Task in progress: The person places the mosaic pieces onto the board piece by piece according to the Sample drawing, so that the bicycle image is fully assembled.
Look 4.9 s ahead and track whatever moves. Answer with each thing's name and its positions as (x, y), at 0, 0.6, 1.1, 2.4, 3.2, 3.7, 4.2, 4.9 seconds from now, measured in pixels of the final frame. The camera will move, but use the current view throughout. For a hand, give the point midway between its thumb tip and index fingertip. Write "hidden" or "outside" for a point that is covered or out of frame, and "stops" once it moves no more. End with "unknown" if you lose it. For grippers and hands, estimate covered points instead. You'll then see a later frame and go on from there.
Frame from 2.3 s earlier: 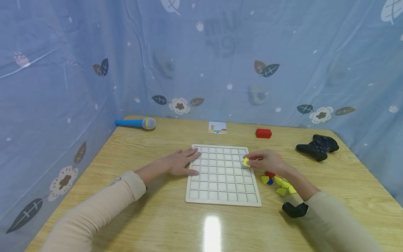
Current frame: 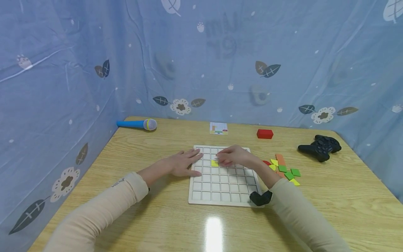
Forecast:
right hand: (219, 156) (254, 148) (274, 151) (281, 175) stops

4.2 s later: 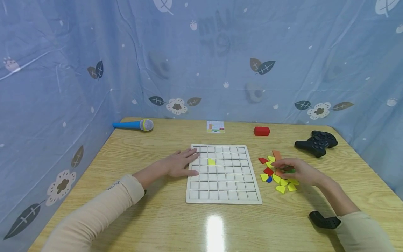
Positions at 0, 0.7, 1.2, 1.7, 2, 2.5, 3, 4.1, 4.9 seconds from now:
orange square mosaic piece: (278, 174) (280, 172) (275, 164) (260, 159) (245, 159) (226, 160) (212, 160) (204, 162) (204, 162)
right hand: (278, 172) (277, 170) (277, 163) (262, 158) (248, 158) (228, 159) (215, 158) (206, 157) (215, 152)

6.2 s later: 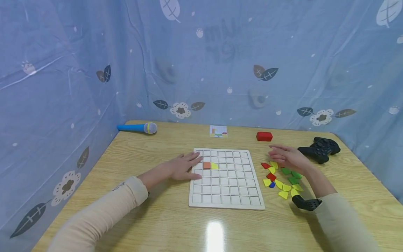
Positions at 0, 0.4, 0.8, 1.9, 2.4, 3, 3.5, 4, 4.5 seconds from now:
orange square mosaic piece: (281, 164) (281, 164) (281, 164) (285, 165) (289, 164) (275, 159) (247, 168) (224, 173) (210, 172)
right hand: (274, 148) (281, 152) (285, 157) (285, 163) (287, 165) (277, 158) (250, 166) (226, 171) (212, 170)

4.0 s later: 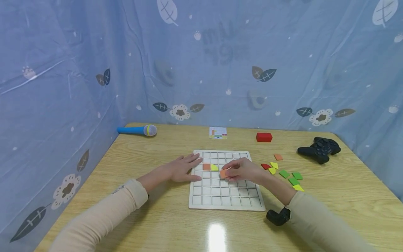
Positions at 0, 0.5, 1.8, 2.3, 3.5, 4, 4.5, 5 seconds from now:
orange square mosaic piece: (224, 174) (210, 174) (207, 174) stops
orange square mosaic piece: (278, 157) (278, 157) (278, 157) (278, 157) (278, 157) (279, 157) (281, 157) (268, 159)
right hand: (226, 172) (212, 171) (237, 164) (265, 153) (278, 154) (278, 155) (281, 156) (269, 158)

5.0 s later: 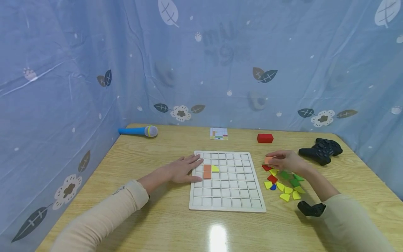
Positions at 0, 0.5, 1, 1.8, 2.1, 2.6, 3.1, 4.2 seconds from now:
orange square mosaic piece: (268, 160) (248, 170) (230, 177) (210, 181) (207, 182) stops
right hand: (270, 160) (250, 170) (231, 177) (211, 181) (209, 182) (210, 179) (229, 175) (279, 176)

